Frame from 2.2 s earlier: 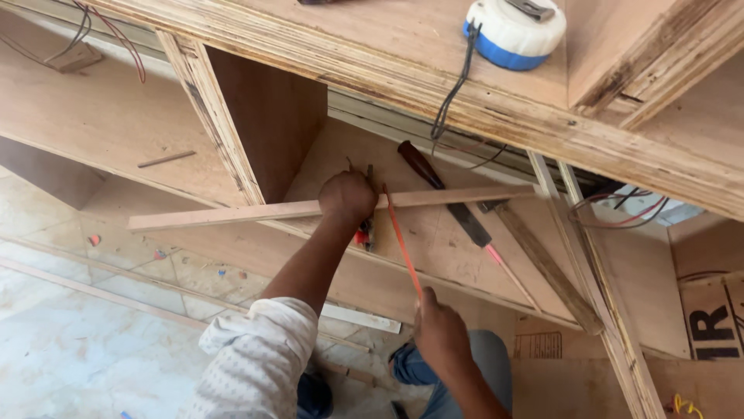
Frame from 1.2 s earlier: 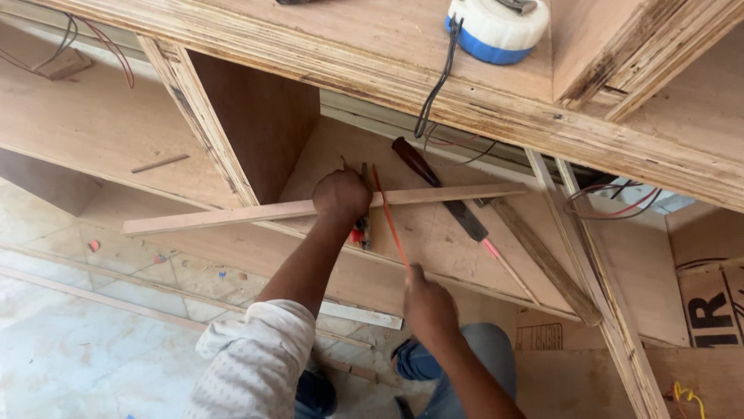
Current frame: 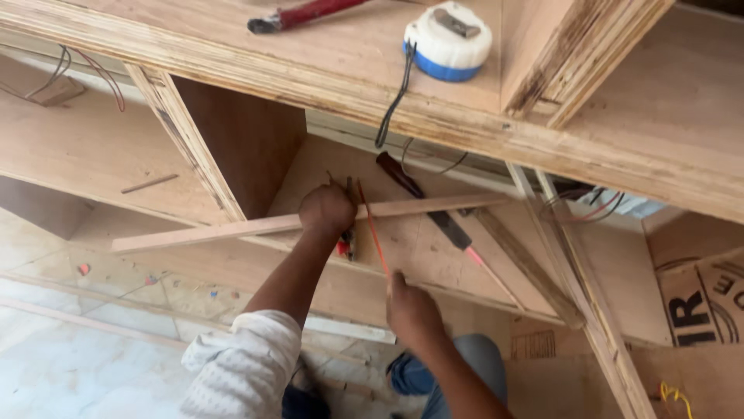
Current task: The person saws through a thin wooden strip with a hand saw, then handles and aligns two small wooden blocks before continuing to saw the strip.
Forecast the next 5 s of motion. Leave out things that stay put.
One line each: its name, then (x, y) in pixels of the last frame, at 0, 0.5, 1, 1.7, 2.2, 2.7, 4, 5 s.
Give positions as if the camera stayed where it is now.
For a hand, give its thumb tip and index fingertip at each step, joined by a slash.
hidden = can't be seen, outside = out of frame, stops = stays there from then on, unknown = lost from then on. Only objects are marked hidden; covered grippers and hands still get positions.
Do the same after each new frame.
orange hacksaw blade: (378, 242) (408, 275) (452, 245) (430, 228) (409, 213) hidden (464, 286) (464, 286)
long wooden strip: (250, 228) (247, 242) (268, 246) (324, 351) (329, 386) (333, 345) (421, 325) (402, 343)
short wooden strip: hidden (458, 240) (458, 240) (458, 240) (454, 234) (473, 243) (466, 365) outside
left hand: (346, 188)/(340, 191) (350, 178)/(337, 185) (340, 200)/(338, 203) (311, 312)/(325, 325) (313, 343)/(329, 363) (293, 347)/(337, 324) (423, 291)/(417, 258) (444, 336)/(443, 324)
right hand: (392, 287)/(398, 266) (409, 317)/(416, 298) (467, 308)/(464, 298) (460, 249)/(460, 237) (405, 246)/(396, 237) (458, 229)/(460, 214) (423, 316)/(436, 281) (448, 342)/(422, 320)

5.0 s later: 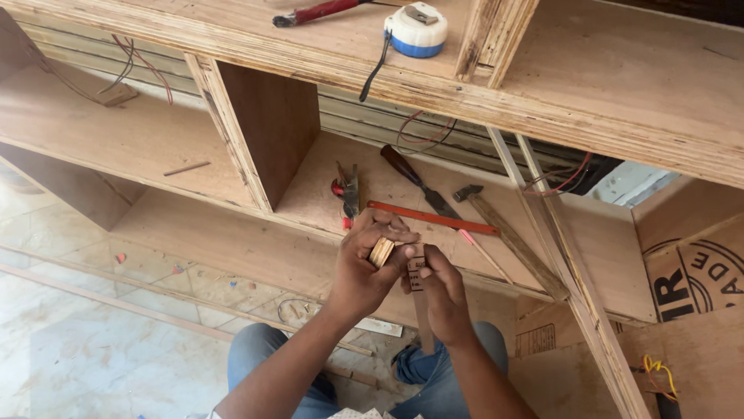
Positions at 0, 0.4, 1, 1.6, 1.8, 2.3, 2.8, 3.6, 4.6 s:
long wooden strip: (380, 254) (378, 262) (363, 262) (378, 276) (380, 280) (382, 281) (372, 294) (368, 294) (295, 248)
short wooden strip: (420, 293) (413, 264) (422, 280) (400, 281) (397, 281) (399, 281) (388, 287) (382, 285) (303, 231)
left hand: (412, 251)/(410, 239) (399, 249)/(399, 248) (384, 255)/(374, 229) (391, 261)/(392, 244) (394, 267)/(395, 246) (402, 277)/(396, 249) (394, 266)/(389, 242) (386, 260)/(383, 243) (221, 190)/(206, 180)
right hand: (421, 268)/(402, 254) (413, 267)/(403, 249) (424, 266)/(421, 243) (387, 280)/(398, 256) (388, 282)/(397, 259) (387, 283)/(393, 260) (382, 279)/(385, 254) (377, 273)/(380, 252) (371, 301)/(375, 276)

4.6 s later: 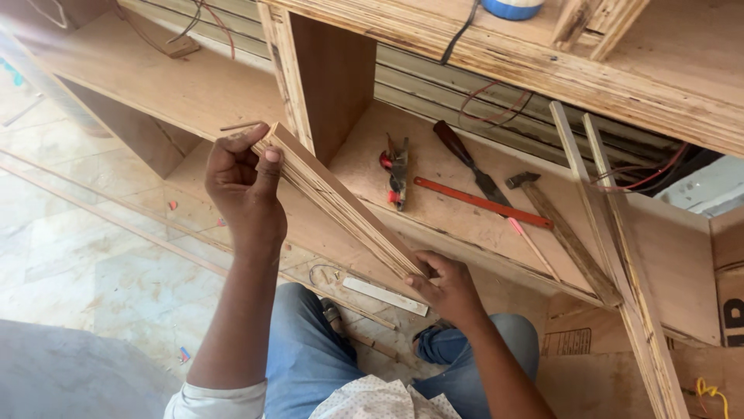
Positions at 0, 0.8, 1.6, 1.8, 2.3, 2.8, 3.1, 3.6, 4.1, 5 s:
long wooden strip: (339, 215) (381, 239) (369, 223) (372, 228) (373, 197) (373, 177) (366, 177) stops
short wooden strip: (345, 200) (389, 228) (341, 210) (338, 223) (342, 195) (347, 176) (339, 175) stops
pencil with pink end: (535, 250) (535, 250) (535, 250) (535, 250) (535, 250) (535, 250) (523, 233) (499, 221) (457, 164) (456, 163)
left hand: (278, 146)/(264, 134) (334, 194)/(314, 171) (277, 197)/(240, 174) (387, 247)/(384, 201) (383, 211)/(375, 190) (377, 187)/(374, 171) (372, 184)/(371, 171) stops
right hand: (406, 280)/(413, 256) (428, 290)/(428, 269) (434, 254)/(443, 231) (425, 243)/(428, 220) (422, 206)/(418, 190) (429, 182)/(430, 162) (524, 238)/(532, 226) (492, 226)/(498, 225) (448, 166)/(444, 163) (447, 163)/(443, 163)

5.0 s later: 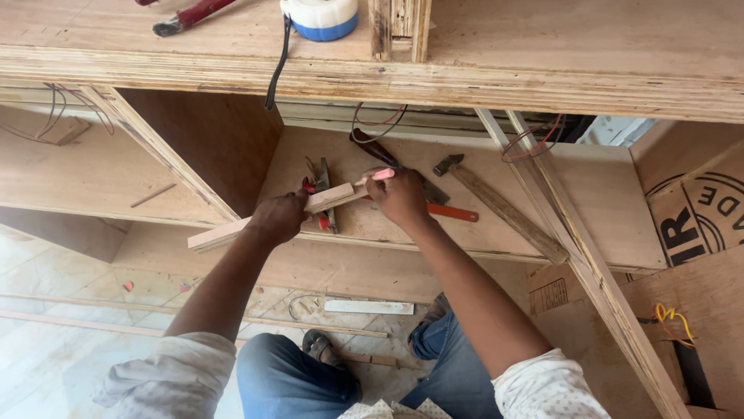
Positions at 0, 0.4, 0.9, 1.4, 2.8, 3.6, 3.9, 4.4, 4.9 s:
orange hacksaw blade: (435, 209) (435, 209) (435, 209) (435, 209) (435, 209) (415, 209) (424, 200) (552, 271) (427, 344)
long wooden strip: (295, 211) (295, 210) (300, 219) (304, 266) (312, 205) (309, 212) (311, 213) (309, 221) (303, 226)
short wooden strip: (272, 215) (271, 214) (279, 223) (362, 253) (415, 179) (410, 186) stops
pencil with pink end: (374, 178) (374, 179) (345, 207) (444, 241) (454, 211) (474, 210) stops
left hand: (309, 215)/(301, 202) (309, 214)/(301, 202) (316, 222)/(308, 205) (306, 274)/(299, 257) (330, 209)/(342, 188) (345, 207)/(341, 189) (347, 206)/(343, 189) (343, 211)/(340, 197) (339, 215)/(349, 200)
right hand: (369, 178)/(367, 178) (369, 178)/(370, 183) (358, 206)/(347, 191) (454, 236)/(436, 219) (474, 221)/(467, 206) (458, 221)/(461, 209) (476, 217)/(482, 214) (575, 233)/(574, 234) (447, 284)/(435, 292)

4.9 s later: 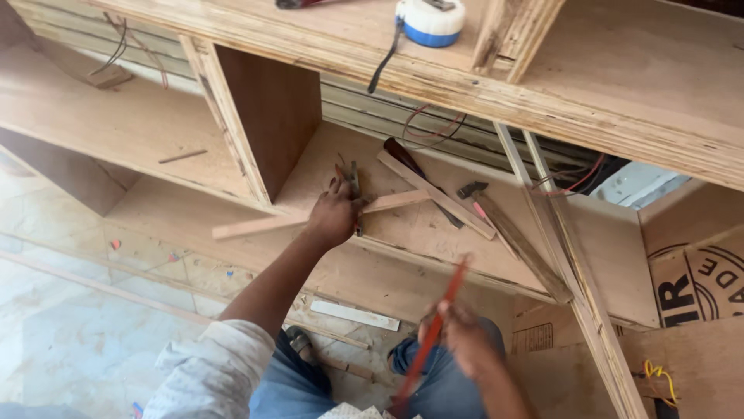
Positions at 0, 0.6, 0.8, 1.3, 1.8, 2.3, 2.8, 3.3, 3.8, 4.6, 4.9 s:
orange hacksaw blade: (431, 335) (436, 312) (431, 308) (413, 275) (393, 251) (388, 248) (385, 234) (387, 235) (392, 247) (386, 227) (384, 228)
right hand: (450, 290)/(436, 297) (430, 307)/(426, 298) (429, 297)/(421, 289) (412, 277)/(405, 263) (394, 256)/(395, 249) (389, 255)/(392, 251) (385, 243)/(391, 237) (386, 247)/(393, 242) (390, 257)/(396, 248) (386, 244)/(394, 231) (389, 252)/(395, 230)

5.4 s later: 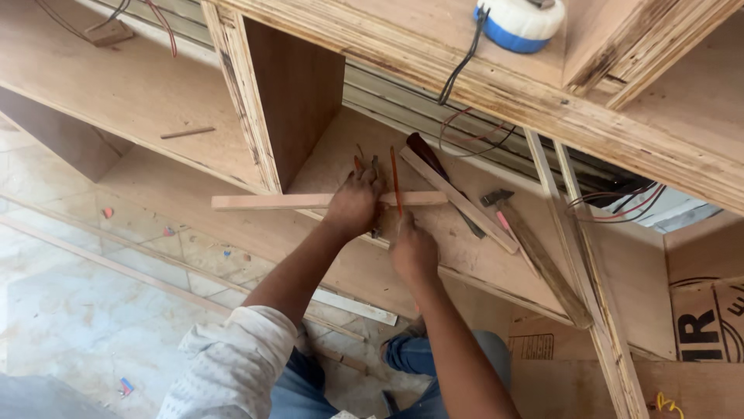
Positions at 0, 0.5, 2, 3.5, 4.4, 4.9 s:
orange hacksaw blade: (400, 212) (402, 210) (415, 259) (415, 259) (415, 253) (405, 220)
left hand: (382, 209)/(380, 184) (380, 207)/(380, 177) (384, 205)/(383, 179) (383, 205)/(378, 170) (383, 199)/(380, 190) (386, 201)/(383, 191)
right hand: (400, 241)/(409, 217) (404, 235)/(411, 215) (410, 261)/(419, 243) (416, 286)/(418, 282) (423, 305)/(426, 297) (406, 257)/(413, 249)

